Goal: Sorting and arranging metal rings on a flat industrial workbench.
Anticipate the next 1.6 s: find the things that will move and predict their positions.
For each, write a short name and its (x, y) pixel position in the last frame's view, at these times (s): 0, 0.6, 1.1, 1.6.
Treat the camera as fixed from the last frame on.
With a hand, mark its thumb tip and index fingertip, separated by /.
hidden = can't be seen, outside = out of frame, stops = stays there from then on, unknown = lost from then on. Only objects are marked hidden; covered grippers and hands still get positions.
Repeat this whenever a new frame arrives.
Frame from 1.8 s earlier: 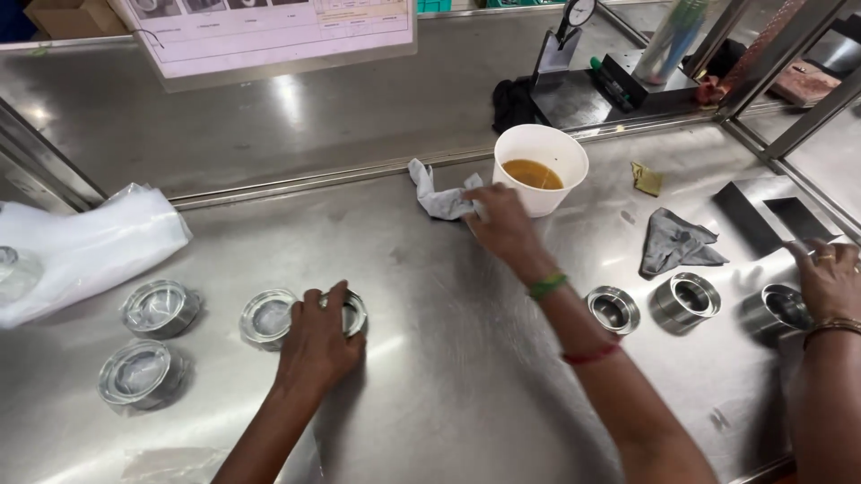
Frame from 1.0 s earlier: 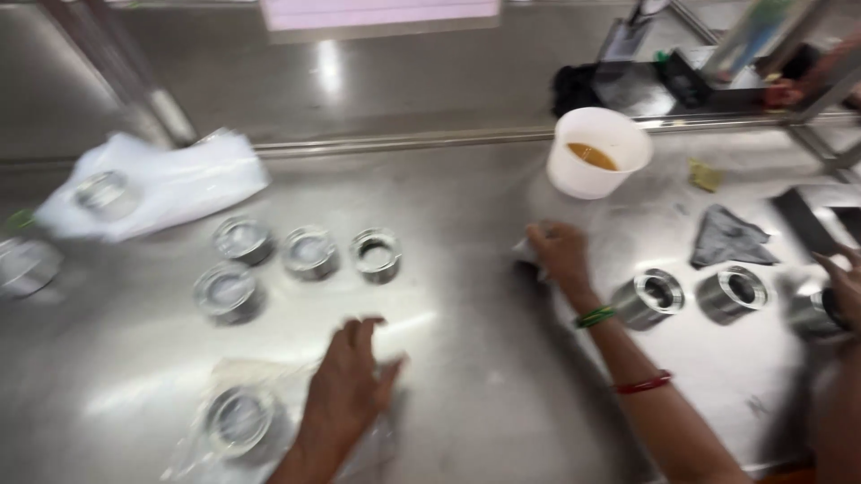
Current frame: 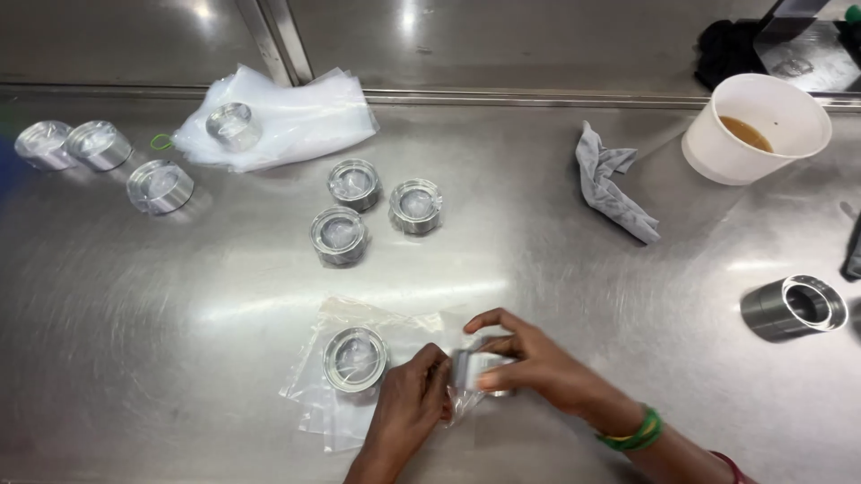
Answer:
steel ring: (479, 370) (479, 372) (515, 328) (529, 302)
clear plastic bag: (455, 390) (507, 366) (516, 334) (528, 304)
left hand: (450, 363)/(447, 377) (492, 358)/(487, 366) (518, 349)/(488, 323) (460, 283)/(444, 262)
right hand: (484, 379)/(476, 324) (483, 380)/(491, 345) (534, 361)/(516, 337) (509, 277)/(522, 263)

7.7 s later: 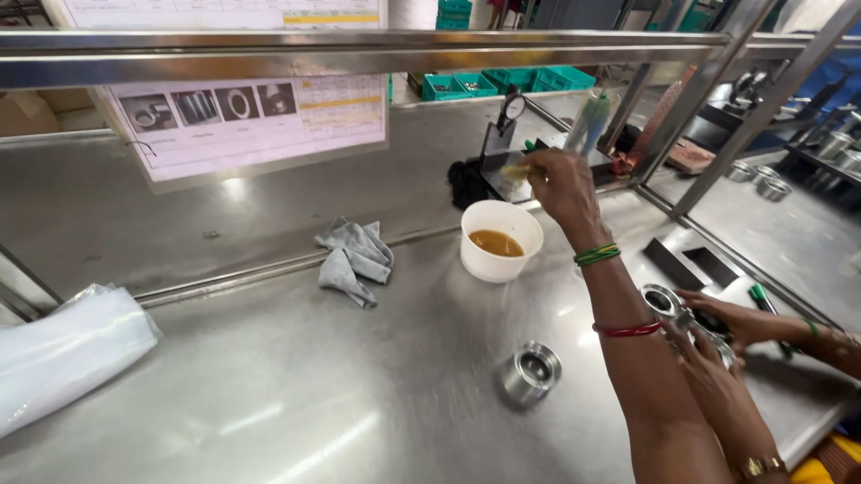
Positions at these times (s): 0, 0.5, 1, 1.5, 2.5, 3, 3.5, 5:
folded yellow-green pad: (518, 169) (557, 272) (509, 365) (600, 452) outside (502, 472) (494, 457) (558, 478)
steel ring: (531, 372) (531, 372) (537, 376) (544, 381) outside outside stops
steel ring: hidden (591, 408) (591, 408) (591, 408) (591, 408) (497, 457) outside (292, 452)
right hand: (525, 180)/(516, 172) (565, 275)/(563, 262) (596, 388)/(574, 352) (591, 409)/(558, 378) (558, 444)/(540, 394) unknown

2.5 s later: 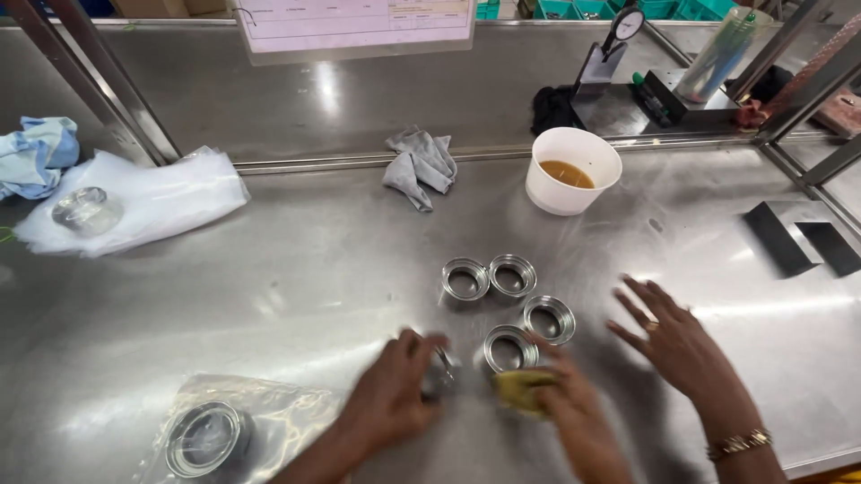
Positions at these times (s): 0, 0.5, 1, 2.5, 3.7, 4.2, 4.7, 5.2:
folded yellow-green pad: (523, 390) (518, 376) (515, 367) (572, 390) (612, 411) (561, 401) (501, 390) hidden
steel ring: (437, 370) (268, 278) stops
steel ring: (509, 351) (516, 351) (462, 371) (337, 303) stops
steel ring: (511, 277) (511, 277) (511, 277) (521, 282) (433, 321) stops
steel ring: (548, 321) (548, 321) (548, 321) (548, 321) (571, 331) (538, 422) (466, 403) (361, 316)
left hand: (431, 405)/(436, 337) (532, 377)/(513, 328) (456, 392)/(462, 334) (518, 315)/(537, 263) (570, 370)/(581, 316) (537, 435)/(530, 385) (466, 440)/(472, 365) (383, 354)/(385, 310)

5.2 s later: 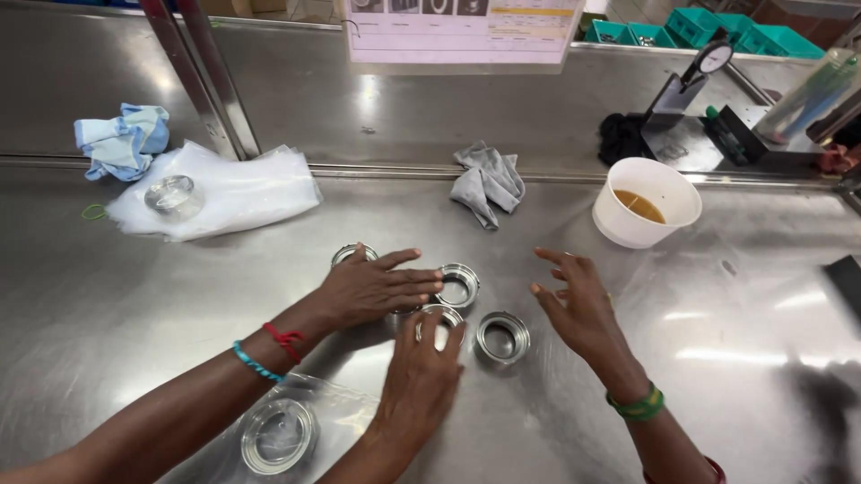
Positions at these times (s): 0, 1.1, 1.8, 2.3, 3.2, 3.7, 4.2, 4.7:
light grey cloth: (475, 196) (473, 251) (390, 343) (383, 348) (425, 348) (478, 202) stops
grey rag: (499, 176) (509, 253) (454, 293) (463, 279) (442, 366) (518, 216) stops
steel ring: (502, 339) (502, 339) (502, 339) (502, 339) (502, 339) (490, 337) (454, 431) (376, 449)
clear plastic bag: (330, 423) (330, 423) (330, 423) (330, 423) (330, 423) (351, 442) (345, 444) (368, 445)
left hand: (455, 366)/(462, 324) (480, 392)/(452, 343) (335, 314)/(377, 297) (318, 324)/(359, 298) (393, 372)/(423, 332) outside/(387, 469) (390, 474)/(382, 481) (353, 435)/(346, 455)
right hand: (534, 285)/(541, 249) (521, 248)/(511, 253) (427, 357)/(422, 323) (474, 316)/(472, 304) (439, 385)/(431, 336) (462, 376)/(473, 305) (432, 469)/(438, 388) (385, 466)/(398, 408)

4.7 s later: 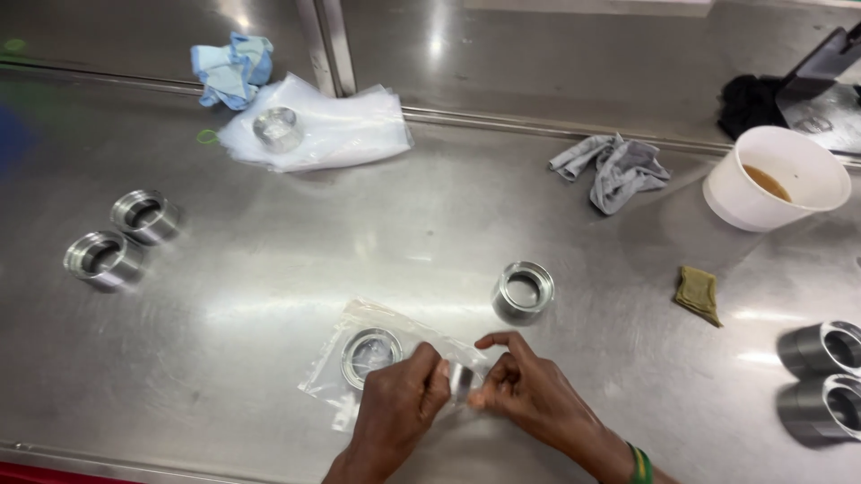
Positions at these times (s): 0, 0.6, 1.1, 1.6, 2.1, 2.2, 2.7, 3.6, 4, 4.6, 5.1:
steel ring: (460, 382) (468, 359) (497, 353) (430, 296) (423, 269) stops
steel ring: (523, 292) (523, 292) (523, 292) (523, 292) (522, 316) (526, 337) (490, 387) (474, 379) (491, 360) (532, 364) (433, 323)
plastic-wrapped steel ring: (371, 358) (371, 358) (371, 358) (371, 358) (371, 358) (371, 358) (371, 358) (371, 358) (371, 358) (371, 358) (348, 329)
clear plastic bag: (457, 376) (499, 365) (497, 356) (430, 299) (423, 271) stops
clear plastic bag: (352, 363) (352, 363) (352, 363) (352, 363) (434, 347) (436, 338) (429, 346) (541, 371) (539, 371) (535, 363) (444, 326)
left hand: (446, 365)/(436, 381) (460, 384)/(452, 344) (474, 374)/(467, 368) (434, 391)/(427, 377) (427, 374)/(413, 367) (413, 384)/(411, 370) (443, 375)/(427, 389) (496, 374)/(493, 371) (478, 375)/(466, 349) (443, 369)/(444, 357) (443, 387)/(448, 307)
right hand: (470, 398)/(482, 349) (497, 375)/(492, 366) (479, 383)/(504, 331) (443, 291)/(451, 271) (494, 349)/(506, 287) (500, 373)/(507, 308) (492, 406)/(477, 354) (486, 389)/(490, 348) (502, 386)/(493, 380) (520, 342)/(531, 324) (520, 301)/(526, 276)

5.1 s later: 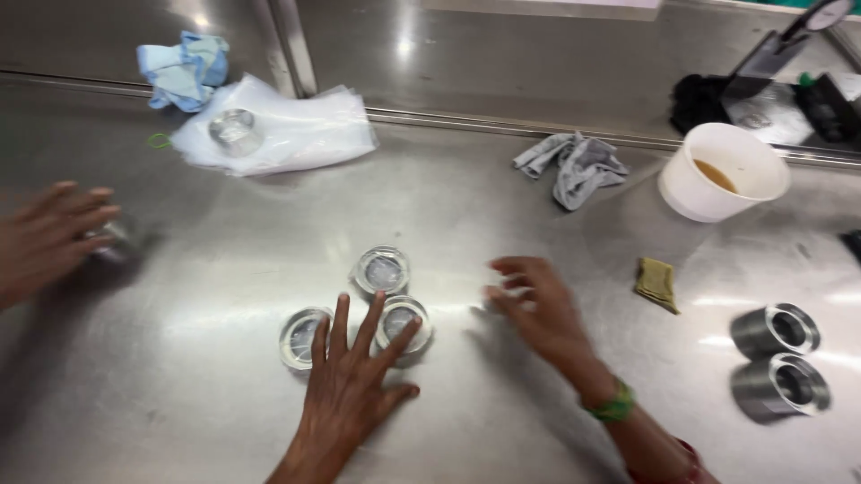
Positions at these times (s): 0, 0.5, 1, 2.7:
folded yellow-green pad: (657, 284) (657, 284) (657, 284) (682, 265)
steel ring: (382, 273) (391, 252) (142, 186) hidden
steel ring: (402, 327) (429, 292) (203, 183) hidden
plastic-wrapped steel ring: (308, 339) (339, 283) (117, 253) hidden
clear plastic bag: (382, 274) (390, 252) (142, 186) hidden
clear plastic bag: (402, 329) (430, 293) (203, 184) hidden
left hand: (417, 390)/(417, 309) (440, 329)/(443, 265) (225, 201)/(183, 164) (444, 330)/(444, 319)
right hand: (489, 299)/(493, 273) (532, 334)/(530, 324) (540, 333)/(535, 323) (594, 280)/(601, 258)

